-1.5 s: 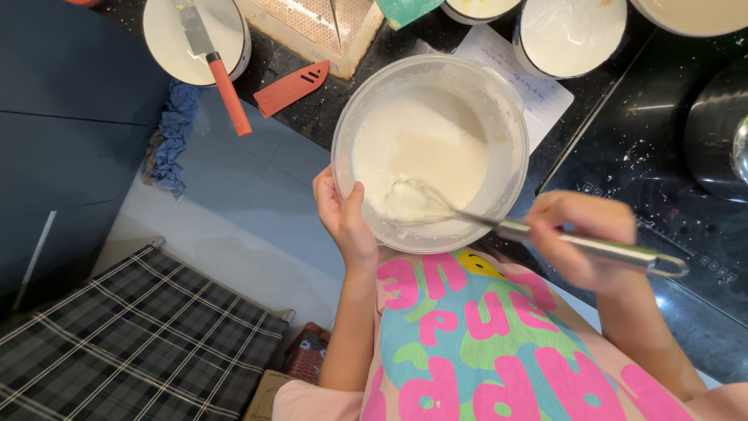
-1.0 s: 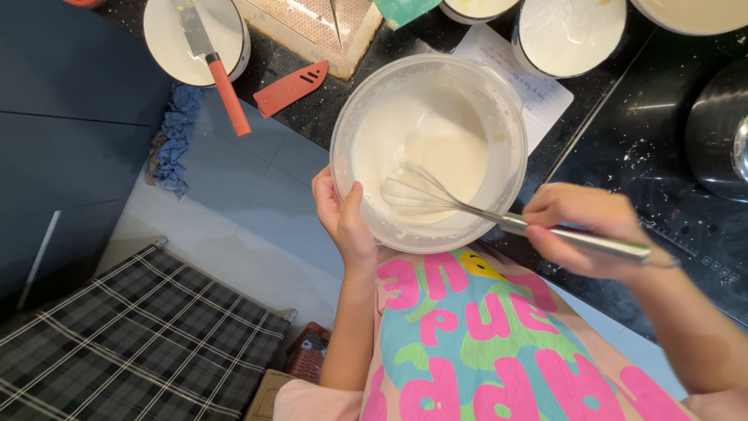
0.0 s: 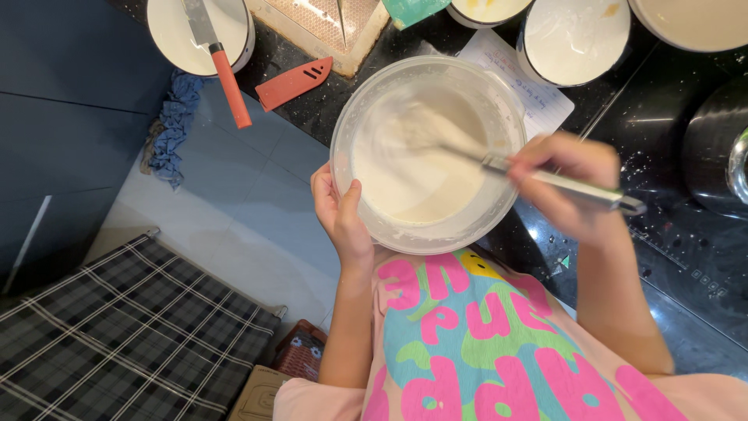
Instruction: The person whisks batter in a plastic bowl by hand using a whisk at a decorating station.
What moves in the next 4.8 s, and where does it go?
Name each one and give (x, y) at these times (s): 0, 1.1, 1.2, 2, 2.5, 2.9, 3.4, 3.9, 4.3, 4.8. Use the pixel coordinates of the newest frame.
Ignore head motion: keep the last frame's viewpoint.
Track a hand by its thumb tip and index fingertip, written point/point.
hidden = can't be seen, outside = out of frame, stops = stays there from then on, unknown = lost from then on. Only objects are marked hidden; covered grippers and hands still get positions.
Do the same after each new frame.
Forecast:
translucent plastic mixing bowl: (429, 154) (419, 152) (419, 150) (415, 146) (408, 145) (416, 152) (421, 147) stops
steel wire whisk: (505, 165) (527, 195) (530, 171) (518, 219) (508, 182) (504, 190) (504, 181) (493, 215) stops
left hand: (355, 183)/(347, 165) (357, 198)/(348, 203) (360, 198)/(351, 202) (356, 196)/(353, 200) (355, 200)/(352, 207) (358, 206)/(355, 206) (360, 205)/(362, 195) stops
right hand: (519, 178)/(522, 174) (529, 201)/(535, 194) (534, 179)/(535, 173) (515, 219)/(538, 245) (508, 186)/(513, 210) (513, 197)/(518, 218) (504, 184)/(509, 197) (497, 217)/(505, 234) (497, 221)/(506, 237) (502, 230)/(497, 240)

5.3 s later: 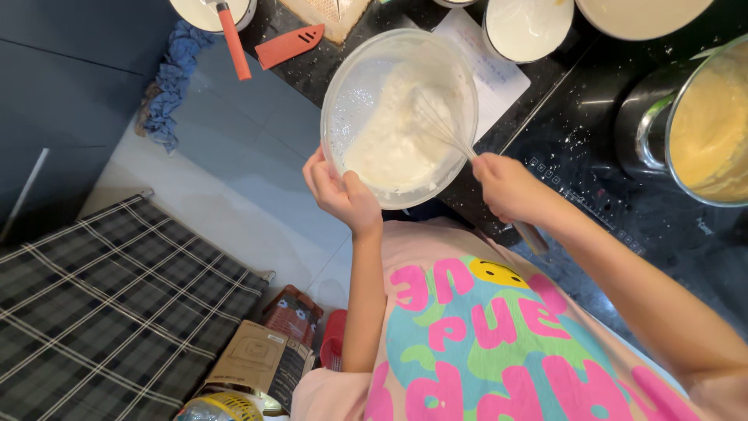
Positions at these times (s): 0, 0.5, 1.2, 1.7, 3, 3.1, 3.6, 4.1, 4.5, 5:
steel wire whisk: (477, 161) (474, 180) (473, 193) (474, 184) (493, 152) (502, 162) (483, 112) (500, 152) (480, 145) (440, 161)
left hand: (346, 174)/(344, 167) (345, 173)/(344, 165) (345, 170)/(345, 163) (346, 174)/(344, 164) (346, 160)/(334, 139) (345, 160)/(336, 142) (346, 163)/(338, 150) (345, 162)/(328, 141) (345, 162)/(335, 139) (346, 175)/(326, 138)
right hand: (475, 163)/(479, 185) (480, 186)/(474, 196) (466, 192)/(478, 214) (479, 190)/(478, 206) (495, 154)/(503, 152) (500, 154)/(504, 159) (484, 117)/(485, 115) (499, 147)/(499, 151) (518, 156)/(501, 136) (444, 178)/(429, 148)

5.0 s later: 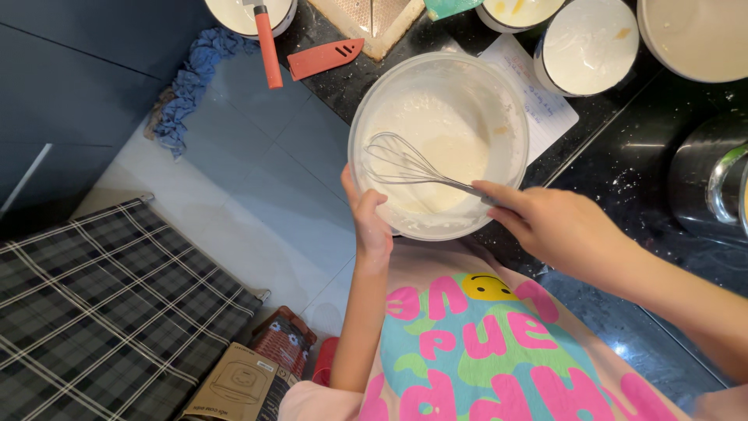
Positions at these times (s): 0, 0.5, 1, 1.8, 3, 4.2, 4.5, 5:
translucent plastic mixing bowl: (438, 146) (419, 142) (423, 142) (422, 141) (424, 143) (424, 141) (423, 140) (437, 149)
steel wire whisk: (486, 195) (532, 176) (532, 224) (523, 231) (528, 212) (534, 198) (528, 231) (523, 160)
left hand: (379, 196)/(361, 156) (372, 206)/(334, 156) (378, 207)/(336, 152) (375, 207)/(335, 152) (376, 208)/(337, 156) (372, 209)/(336, 166) (372, 206)/(334, 166) (377, 200)/(355, 165)
right hand: (490, 214)/(475, 180) (542, 194)/(533, 172) (549, 229)/(533, 208) (537, 228)/(519, 216) (551, 202)/(543, 181) (553, 209)/(541, 187) (542, 244)/(529, 229) (550, 176)/(555, 163)

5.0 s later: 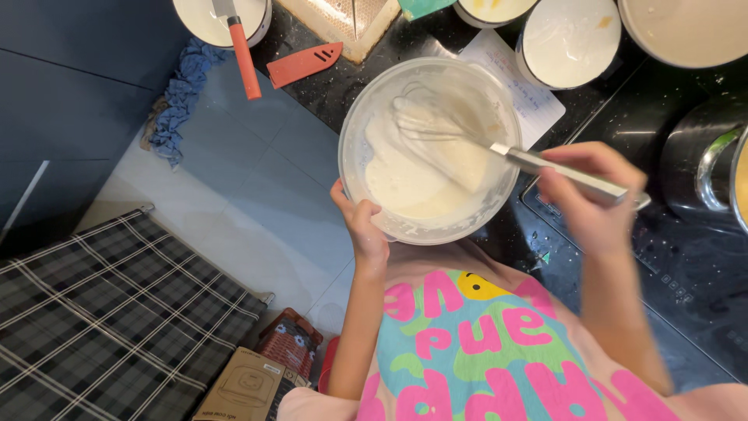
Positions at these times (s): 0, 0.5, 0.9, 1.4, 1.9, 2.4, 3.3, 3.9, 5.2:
steel wire whisk: (514, 157) (500, 181) (541, 198) (532, 202) (501, 146) (499, 138) (532, 147) (566, 167) (554, 208)
left hand: (372, 206)/(349, 172) (374, 199)/(320, 164) (375, 200)/(324, 165) (376, 198)/(327, 163) (381, 199)/(334, 166) (378, 201)/(334, 166) (377, 204)/(337, 167) (362, 203)/(348, 184) (362, 209)/(346, 190)
right hand: (542, 171)/(547, 157) (532, 167)/(533, 174) (553, 186)/(555, 198) (563, 185)/(578, 206) (522, 121)/(529, 141) (521, 112)/(524, 130) (533, 148)/(542, 157) (580, 170)/(591, 178) (561, 192)/(574, 206)

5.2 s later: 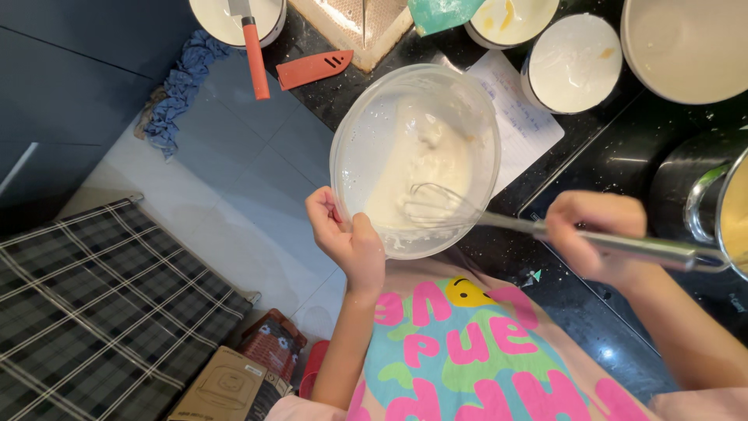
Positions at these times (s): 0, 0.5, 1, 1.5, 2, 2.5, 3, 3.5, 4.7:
steel wire whisk: (545, 230) (539, 200) (519, 184) (514, 172) (506, 221) (508, 206) (511, 196) (509, 221) (505, 224)
right hand: (552, 215)/(564, 229) (536, 193)/(549, 204) (553, 215)/(534, 180) (528, 209)/(508, 195) (522, 219)/(507, 200) (519, 216)/(505, 199) (527, 216)/(511, 198) (529, 221)/(518, 210) (526, 221)/(511, 204)

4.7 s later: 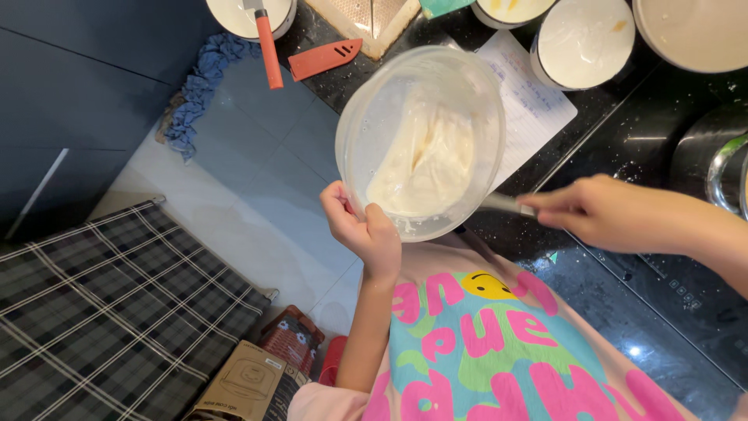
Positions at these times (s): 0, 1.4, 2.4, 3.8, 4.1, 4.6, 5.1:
translucent plastic mixing bowl: (420, 144) (414, 144) (425, 145) (435, 139) stops
steel wire whisk: (524, 209) (522, 207) (527, 219) (492, 147) (484, 167) (480, 172) (475, 160)
left hand: (367, 208)/(353, 189) (364, 212)/(351, 196) (368, 210)/(355, 193) (377, 196)/(361, 176) (378, 196)/(364, 175) (371, 195)/(359, 170) (372, 196)/(361, 175)
right hand: (546, 205)/(529, 188) (535, 210)/(517, 191) (539, 211)/(528, 195) (542, 147)/(540, 141) (490, 148)/(487, 158) (489, 157)/(492, 170) (485, 153)/(488, 160)

